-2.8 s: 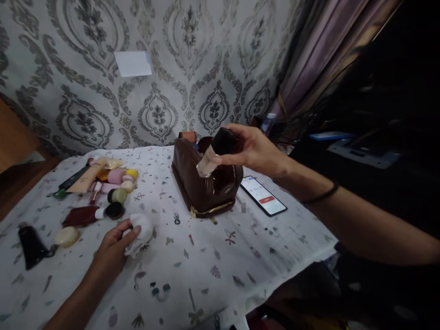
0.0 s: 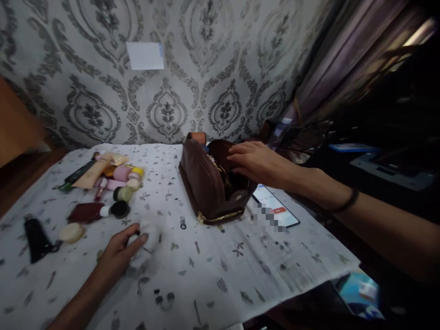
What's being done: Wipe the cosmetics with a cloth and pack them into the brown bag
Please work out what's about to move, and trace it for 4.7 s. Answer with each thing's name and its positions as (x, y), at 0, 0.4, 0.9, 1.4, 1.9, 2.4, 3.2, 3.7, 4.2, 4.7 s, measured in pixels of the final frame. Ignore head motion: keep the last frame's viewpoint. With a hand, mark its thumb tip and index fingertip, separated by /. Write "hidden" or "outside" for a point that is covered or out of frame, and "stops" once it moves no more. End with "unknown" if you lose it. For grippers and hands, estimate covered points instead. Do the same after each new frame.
white wiping cloth: (146, 240) (134, 244) (101, 226) (108, 233) (116, 240) (124, 248) (122, 245) (127, 240) (129, 235) hidden
dark red bottle with white cap: (88, 213) (88, 213) (88, 213) (92, 209) (96, 205) (132, 245) (136, 239) (135, 244) (139, 242) (133, 239)
left hand: (149, 233)/(147, 234) (138, 229)/(136, 236) (103, 223)/(111, 214) (84, 223)/(101, 203) (91, 219)/(101, 199) (121, 253)/(134, 233) (121, 253)/(129, 227) (124, 242)/(132, 229) (138, 241)/(144, 232) (119, 238)/(125, 229)
right hand: (233, 167)/(227, 167) (193, 211)/(184, 209) (142, 236)/(136, 240) (145, 242)/(137, 244) (139, 244)/(136, 229) (139, 239)/(139, 229) (142, 252)/(139, 226) (147, 246)/(144, 240) stops

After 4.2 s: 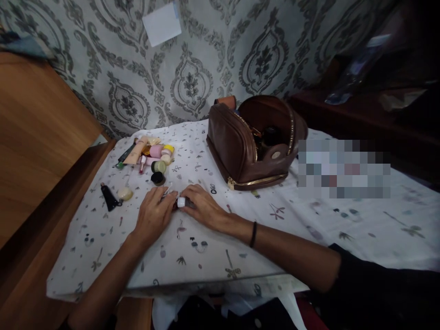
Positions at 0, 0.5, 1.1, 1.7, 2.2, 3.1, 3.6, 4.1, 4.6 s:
white wiping cloth: (166, 195) hidden hidden (162, 213) (137, 211) hidden hidden hidden (169, 199)
dark red bottle with white cap: (175, 204) (170, 202) (171, 202) (168, 201) (167, 201) (172, 205) (166, 206) (169, 205) (172, 210)
left hand: (173, 200)/(178, 194) (159, 197)/(163, 192) (165, 205)/(169, 198) (160, 221)/(171, 216) (143, 208)/(148, 205) (170, 194)/(180, 195) (171, 217)/(172, 194) (175, 216)/(169, 194) (165, 210)/(174, 206)

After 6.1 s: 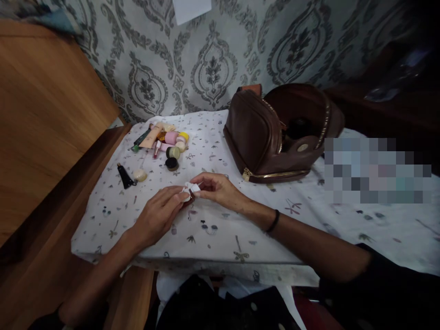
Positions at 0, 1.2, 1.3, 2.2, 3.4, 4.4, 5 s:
white wiping cloth: (186, 192) (170, 194) (163, 197) (164, 202) (181, 184) (184, 186) (176, 178)
dark red bottle with white cap: (189, 195) (180, 203) (180, 203) (184, 189) (187, 180) (198, 191) (207, 177)
left hand: (181, 203)/(191, 197) (173, 195)/(180, 189) (167, 198)/(174, 193) (169, 197)/(167, 192) (176, 199)/(191, 187) (193, 184)/(195, 177) (187, 178)/(191, 172)
right hand: (192, 195)/(191, 186) (193, 197)/(191, 189) (193, 197)/(191, 188) (194, 180)/(204, 182) (194, 188)/(193, 174) (189, 206)/(191, 186) (199, 180)/(200, 167)

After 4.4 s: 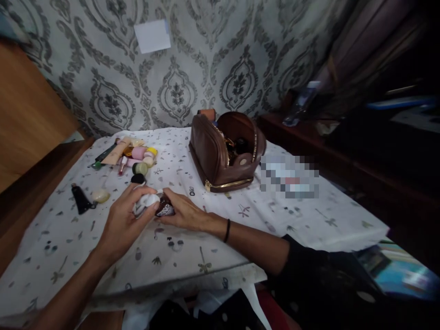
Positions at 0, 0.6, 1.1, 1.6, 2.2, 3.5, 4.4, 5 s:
white wiping cloth: (146, 204) (137, 196) (162, 205) hidden hidden hidden hidden hidden
dark red bottle with white cap: (164, 206) (170, 192) (171, 185) (214, 175) (250, 116) (249, 141) (244, 151) hidden
brown leather cosmetics bag: (226, 152) (226, 152) (226, 152) (226, 152) (226, 143) (225, 146) stops
left hand: (155, 200)/(157, 193) (149, 195)/(153, 188) (173, 191)/(172, 181) (209, 186)/(216, 175) (230, 186)/(248, 159) (219, 193)/(247, 169) (223, 190)/(247, 169) (218, 196)/(247, 170)
right hand: (154, 223)/(157, 202) (161, 196)/(164, 182) (171, 181)/(170, 173) (219, 147)/(206, 142) (261, 98)/(261, 100) (247, 129)/(243, 131) (239, 145)/(245, 151) (246, 147)/(243, 152)

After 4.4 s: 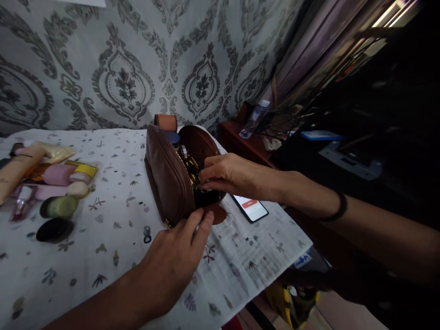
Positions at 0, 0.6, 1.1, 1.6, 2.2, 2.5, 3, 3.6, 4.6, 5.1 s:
dark red bottle with white cap: (208, 192) hidden hidden hidden hidden (207, 192) (206, 188) hidden hidden (213, 185)
right hand: (203, 185)/(209, 191) (210, 180)/(206, 184) (211, 180)/(209, 187) (206, 183)/(207, 188) (207, 179)/(206, 185) (209, 181)/(207, 184) (205, 186)/(199, 186) (209, 182)/(209, 183) (207, 202)/(209, 204) (215, 204)/(209, 202)

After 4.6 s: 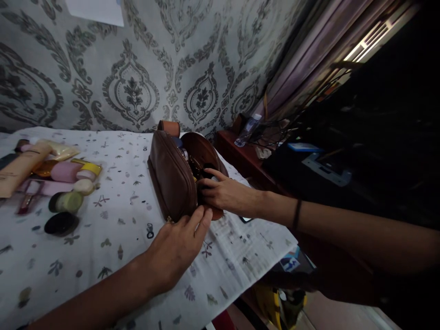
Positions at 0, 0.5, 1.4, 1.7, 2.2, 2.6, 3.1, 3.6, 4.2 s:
left hand: (177, 238)/(209, 211) (179, 235)/(209, 211) (173, 239)/(208, 210) (179, 235)/(211, 208) (192, 230)/(213, 209) (166, 238)/(174, 230) (137, 246)/(144, 248) (117, 263)/(123, 234) (35, 226)/(62, 199)
right hand: (207, 201)/(208, 203) (214, 203)/(209, 201) (213, 201)/(214, 203) (213, 202)/(213, 202) (224, 211)/(211, 202) (188, 279)/(201, 271) (145, 251)/(139, 237) (91, 262)/(106, 260) (82, 263)/(88, 254)

